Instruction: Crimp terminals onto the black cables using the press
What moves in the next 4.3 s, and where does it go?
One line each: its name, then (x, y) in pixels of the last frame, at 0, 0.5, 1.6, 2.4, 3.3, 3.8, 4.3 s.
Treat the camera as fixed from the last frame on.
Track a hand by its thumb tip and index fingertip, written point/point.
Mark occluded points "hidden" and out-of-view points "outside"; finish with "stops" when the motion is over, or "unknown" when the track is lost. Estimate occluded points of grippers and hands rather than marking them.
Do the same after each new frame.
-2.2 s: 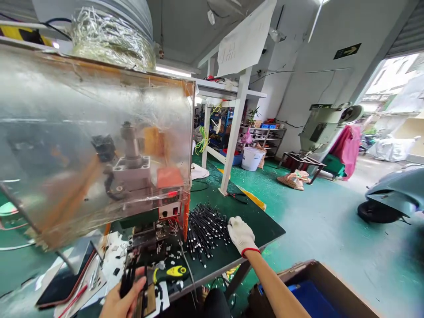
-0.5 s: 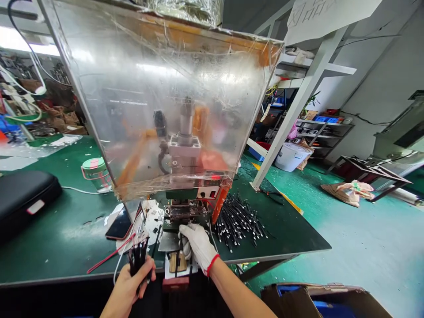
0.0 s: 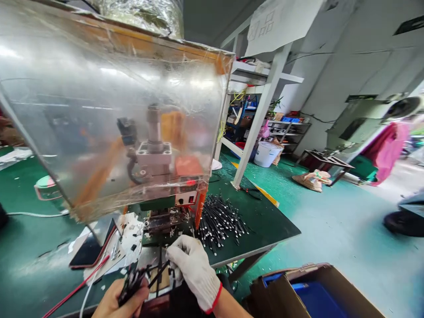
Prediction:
bundle of black cables: (125, 271) (139, 259) (141, 262) (109, 282) (127, 267) (136, 260) (141, 256)
right hand: (174, 240)/(177, 249) (238, 219)/(239, 221) (164, 248)/(169, 257) (156, 242)/(158, 250) (172, 238)/(174, 241) (192, 256)/(192, 272) (181, 266)/(180, 266)

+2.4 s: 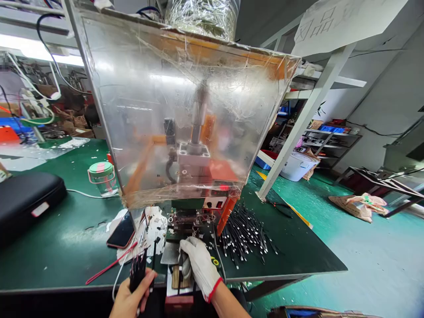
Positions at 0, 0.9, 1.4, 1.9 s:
bundle of black cables: (138, 269) (154, 259) (161, 255) (167, 252)
right hand: (180, 241)/(180, 250) (199, 241)/(200, 245) (217, 265)/(214, 282) (204, 272)/(202, 271)

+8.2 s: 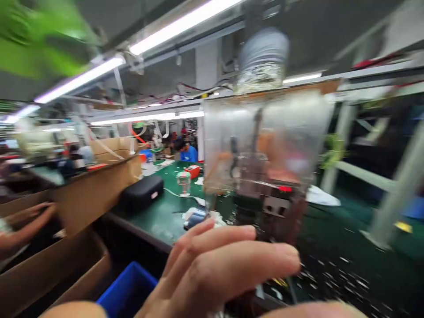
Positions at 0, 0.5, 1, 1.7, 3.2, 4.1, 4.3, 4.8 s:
scraper with yellow and black handle: hidden (261, 271) (258, 272) (303, 272) (260, 260) (265, 265) (271, 269) (255, 258)

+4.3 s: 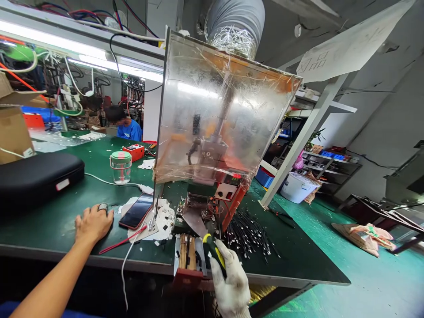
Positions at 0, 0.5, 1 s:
scraper with yellow and black handle: (207, 238) (196, 233) (209, 259)
right hand: (216, 258)/(217, 241) (205, 251)/(207, 235) (222, 278)/(218, 259)

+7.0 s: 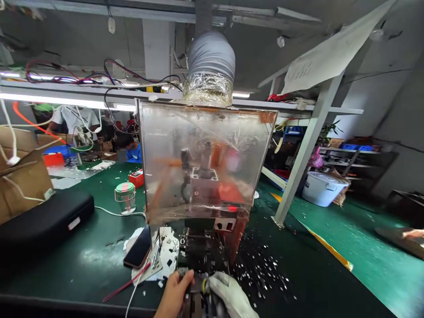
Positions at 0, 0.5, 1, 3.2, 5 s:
left hand: (192, 266)/(192, 284) (179, 286)/(179, 304) (167, 297)/(168, 316) (193, 269)/(191, 285) unknown
right hand: (207, 277)/(205, 285) (191, 269)/(192, 280) (188, 261)/(191, 271) (221, 278)/(222, 289) (193, 260)/(196, 272)

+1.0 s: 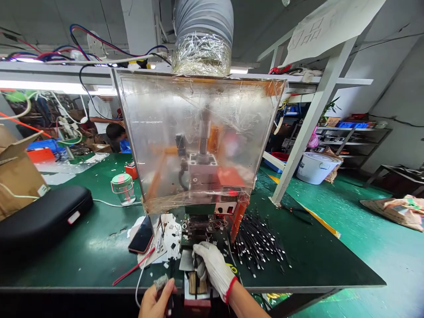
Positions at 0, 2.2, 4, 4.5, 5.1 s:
small bunch of black cables: hidden (186, 262) hidden (169, 292) (173, 266)
left hand: (173, 279)/(175, 294) (197, 253)/(196, 266) unknown
right hand: (192, 244)/(194, 253) (224, 258)/(225, 267) (196, 244)/(200, 254) (192, 259)/(193, 259) (237, 249)/(241, 267)

